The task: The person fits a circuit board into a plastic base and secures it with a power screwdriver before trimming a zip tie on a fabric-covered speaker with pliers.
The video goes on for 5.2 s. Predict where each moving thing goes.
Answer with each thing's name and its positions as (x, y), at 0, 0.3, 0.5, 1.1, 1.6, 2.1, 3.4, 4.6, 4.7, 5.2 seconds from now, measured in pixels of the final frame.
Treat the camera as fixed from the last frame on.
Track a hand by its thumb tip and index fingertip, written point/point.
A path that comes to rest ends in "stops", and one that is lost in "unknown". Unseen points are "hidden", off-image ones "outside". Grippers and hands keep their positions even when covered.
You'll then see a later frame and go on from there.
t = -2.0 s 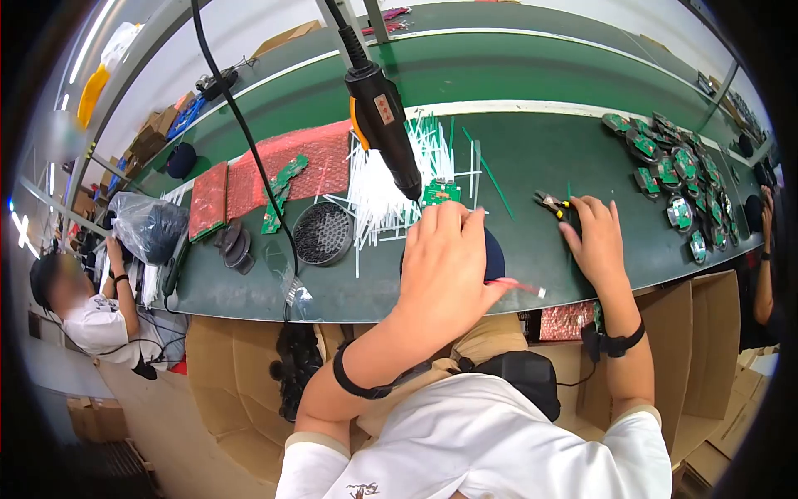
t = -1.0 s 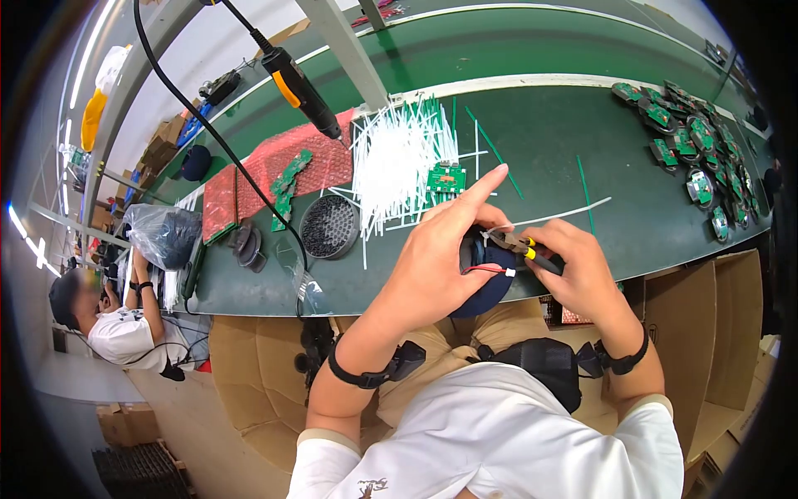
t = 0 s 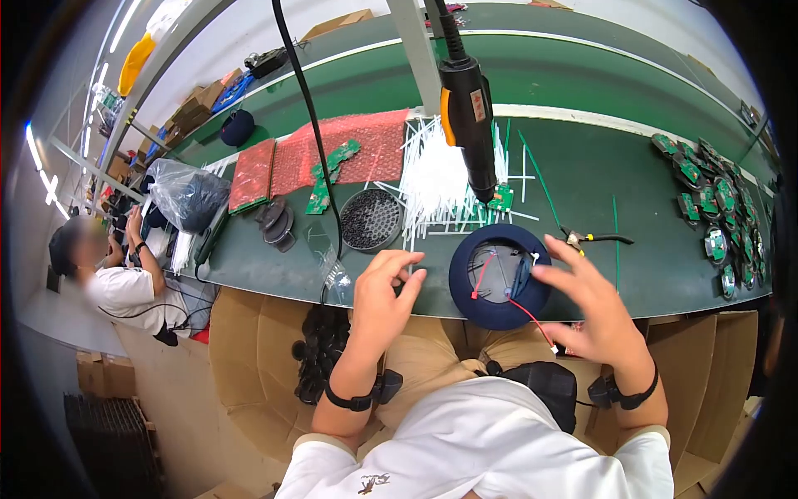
navy fabric-covered speaker: (500, 276) (498, 277) (526, 251) (588, 75) (606, 110) stops
green circuit board: (500, 197) (500, 197) (500, 197) (500, 197) (494, 196) (483, 259) (467, 250) (469, 230) (465, 241) (451, 281)
round black plastic base: (274, 216) (274, 216) (274, 216) (274, 216) (274, 216) (274, 216) (268, 220) (446, 286) stops
left hand: (423, 273)/(420, 253) (421, 242)/(416, 214) (423, 263)/(417, 233) (422, 269)/(422, 259) (422, 269)/(423, 259) (418, 269)/(414, 262) (258, 218)/(251, 215) (422, 320)/(421, 280) (437, 326)/(429, 287) (460, 319)/(436, 280)
right hand: (543, 325)/(544, 267) (526, 329)/(532, 285) (551, 303)/(574, 255) (591, 85)/(607, 71) (502, 202)/(509, 176) (494, 282)/(492, 236) (472, 249)/(460, 230) (475, 227)/(474, 216) (474, 234)/(471, 224) (461, 278)/(461, 265)

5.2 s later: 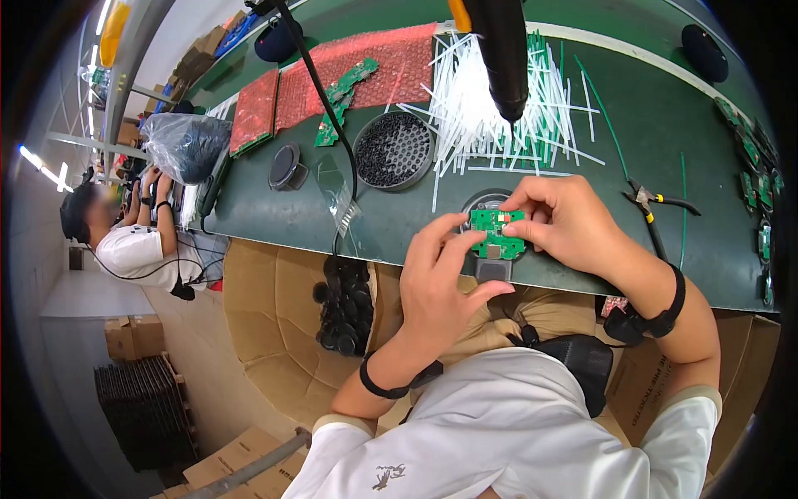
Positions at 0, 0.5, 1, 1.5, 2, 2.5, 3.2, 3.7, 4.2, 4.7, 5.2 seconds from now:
green circuit board: (496, 233) (485, 204) (494, 196) (495, 196) (496, 197) (498, 197) (500, 198) (493, 245) (497, 235) stops
round black plastic base: (495, 237) (489, 223) (496, 210) (498, 211) (500, 210) (500, 211) (501, 213) (492, 241) (495, 232) (490, 235) (491, 242)
black and orange power screwdriver: (497, 44) (497, 44) (497, 44) (497, 44) (497, 44) (497, 44) (497, 44) (497, 44) (497, 44) (497, 44) (454, 5)
left hand: (506, 285)/(479, 234) (476, 233)/(467, 205) (495, 221)/(483, 192) (493, 222)/(483, 194) (498, 222)/(487, 193) (501, 229)/(483, 194) (496, 231)/(486, 201) (500, 294)/(491, 253) (506, 292)/(494, 243) (496, 281)/(485, 238) (391, 152)/(384, 153)
right hand: (510, 231)/(510, 214) (509, 236)/(491, 200) (515, 221)/(496, 190) (517, 219)/(498, 191) (520, 215)/(502, 190) (520, 215)/(501, 189) (519, 215)/(514, 197) (518, 222)/(505, 204) (518, 229)/(505, 212) (524, 229)/(507, 205) (429, 41)/outside

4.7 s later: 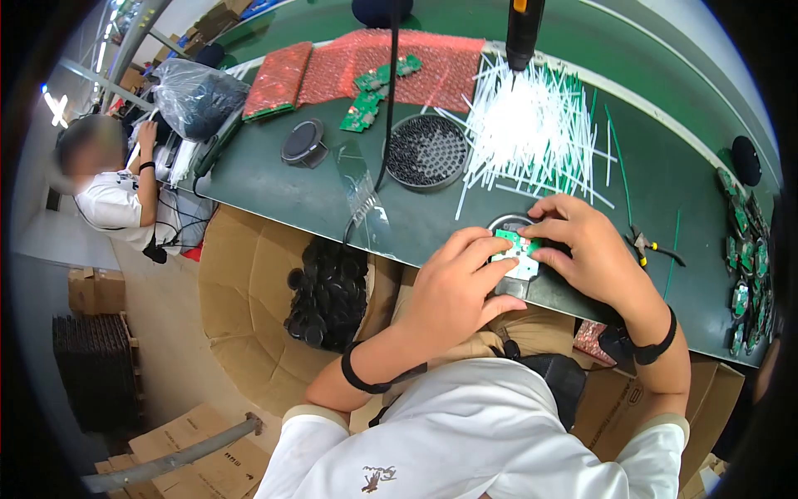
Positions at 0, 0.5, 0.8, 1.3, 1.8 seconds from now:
black and orange power screwdriver: (524, 27) (536, 38) (581, 92) (623, 139) (622, 144)
left hand: (511, 294)/(510, 254) (425, 153)/(418, 152) (428, 155)/(422, 153) (491, 240)/(492, 226) (493, 243)/(495, 227)
right hand: (542, 252)/(532, 228) (523, 67)/(517, 17) (535, 131)/(514, 74) (545, 151)/(543, 113) (536, 163)/(539, 120)

